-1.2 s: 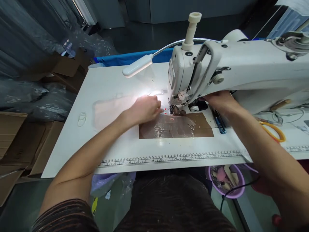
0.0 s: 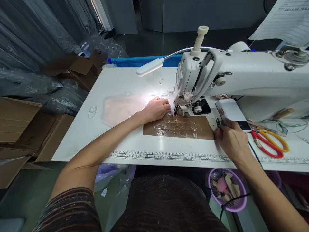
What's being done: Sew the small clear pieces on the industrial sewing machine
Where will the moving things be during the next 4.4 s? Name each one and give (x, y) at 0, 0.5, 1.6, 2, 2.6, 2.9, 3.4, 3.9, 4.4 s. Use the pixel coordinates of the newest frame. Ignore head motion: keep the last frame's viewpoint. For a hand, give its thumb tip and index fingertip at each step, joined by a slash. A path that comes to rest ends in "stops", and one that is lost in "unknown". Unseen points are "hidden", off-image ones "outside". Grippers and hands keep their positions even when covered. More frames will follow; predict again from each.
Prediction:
blue thread snips: (219, 126) (201, 125) (194, 129) (192, 144) (178, 135) (197, 131) (209, 133) stops
sheer clear fabric piece: (170, 113) (168, 125) (176, 126) (174, 151) (170, 155) (163, 157) stops
sheer clear fabric piece: hidden hidden hidden (156, 124) (156, 124) (156, 124) (157, 121) (160, 108) (159, 127)
left hand: (170, 109)/(167, 111) (164, 120)/(161, 124) (171, 124)/(170, 120) (165, 152)/(165, 155) (166, 159)/(166, 154) (158, 159)/(157, 151) (147, 105)/(152, 107) (154, 97)/(157, 97) (153, 132)/(150, 131)
right hand: (218, 129)/(217, 130) (198, 126)/(198, 127) (189, 127)/(186, 124) (181, 146)/(182, 149) (171, 134)/(180, 143) (188, 132)/(194, 132) (168, 126)/(167, 124) (171, 124)/(167, 116) (171, 127)/(165, 121)

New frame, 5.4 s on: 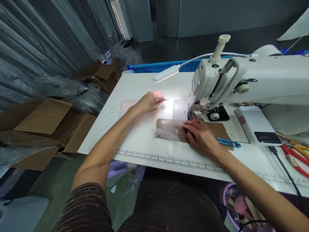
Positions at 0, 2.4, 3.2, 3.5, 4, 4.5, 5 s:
sheer clear fabric piece: (171, 120) (171, 124) (175, 127) stops
left hand: (161, 102)/(165, 104) (176, 105)/(178, 105) (185, 116)/(188, 114) (185, 115)/(188, 115) (181, 119)/(186, 122) (180, 120)/(186, 123) (181, 119)/(187, 119)
right hand: (188, 132)/(180, 127) (236, 124)/(231, 117) (191, 127)/(188, 123) (190, 128)/(188, 122) (197, 127)/(191, 124) stops

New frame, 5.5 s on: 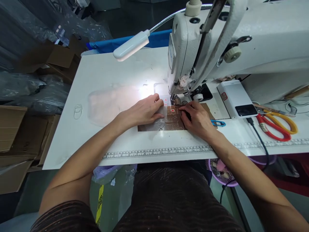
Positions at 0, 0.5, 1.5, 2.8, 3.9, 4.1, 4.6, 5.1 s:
left hand: (161, 117)/(159, 112) (166, 117)/(167, 118) (166, 115)/(165, 107) (168, 117)/(167, 109) (167, 117)/(167, 109) (166, 117)/(168, 109) (167, 117)/(170, 114) (169, 122)/(168, 124)
right hand: (183, 113)/(178, 111) (176, 118)/(169, 112) (172, 114)/(172, 114) (171, 117)/(173, 117) (172, 118)/(173, 119) (171, 119)/(173, 120) (175, 114)/(177, 114) (183, 114)/(186, 115)

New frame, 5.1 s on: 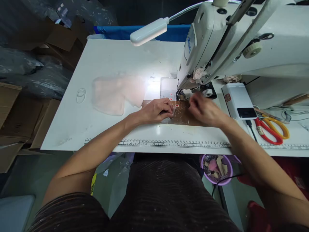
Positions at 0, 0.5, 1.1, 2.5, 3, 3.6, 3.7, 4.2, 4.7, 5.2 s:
sheer clear fabric piece: (165, 115) (166, 112) (172, 115) (161, 111) (165, 114) (164, 114) stops
left hand: (172, 116)/(171, 118) (170, 124)/(166, 122) (171, 140)/(163, 133) (171, 118)/(174, 105) (169, 113)/(173, 103) (172, 124)/(175, 121) (172, 120)/(173, 120) (172, 117)/(172, 119) (172, 117)/(173, 118) (169, 118)/(171, 119)
right hand: (188, 109)/(191, 110) (185, 119)/(186, 117) (190, 96)/(188, 105) (181, 143)/(185, 150) (191, 147)/(191, 151) (179, 119)/(180, 122) (177, 118)/(179, 123) (175, 119)/(176, 115) (172, 115)/(176, 119) (173, 118)/(173, 119)

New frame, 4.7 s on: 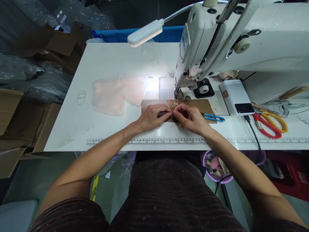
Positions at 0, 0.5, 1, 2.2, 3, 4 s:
left hand: (171, 114)/(173, 115) (169, 116)/(170, 117) (166, 117)/(167, 120) (171, 114)/(170, 117) (173, 118)/(172, 119) (173, 118)/(171, 120)
right hand: (171, 112)/(175, 117) (172, 116)/(173, 116) (178, 113)/(179, 114) (175, 114)/(176, 115) (170, 113)/(173, 116) (187, 109)/(188, 109)

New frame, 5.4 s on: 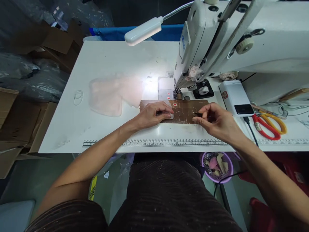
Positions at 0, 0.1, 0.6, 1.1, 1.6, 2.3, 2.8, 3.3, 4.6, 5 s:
blue thread snips: (205, 116) (206, 117) (212, 120) (212, 120) (212, 120) (212, 120) hidden hidden hidden hidden
left hand: (173, 117)/(174, 116) (172, 117)/(173, 115) (172, 119)/(168, 120) (158, 100)/(156, 98) (157, 97)/(156, 97) unknown
right hand: (194, 118)/(199, 115) (185, 122)/(190, 115) (172, 122)/(172, 124) (180, 117)/(178, 114) (170, 114)/(167, 101) unknown

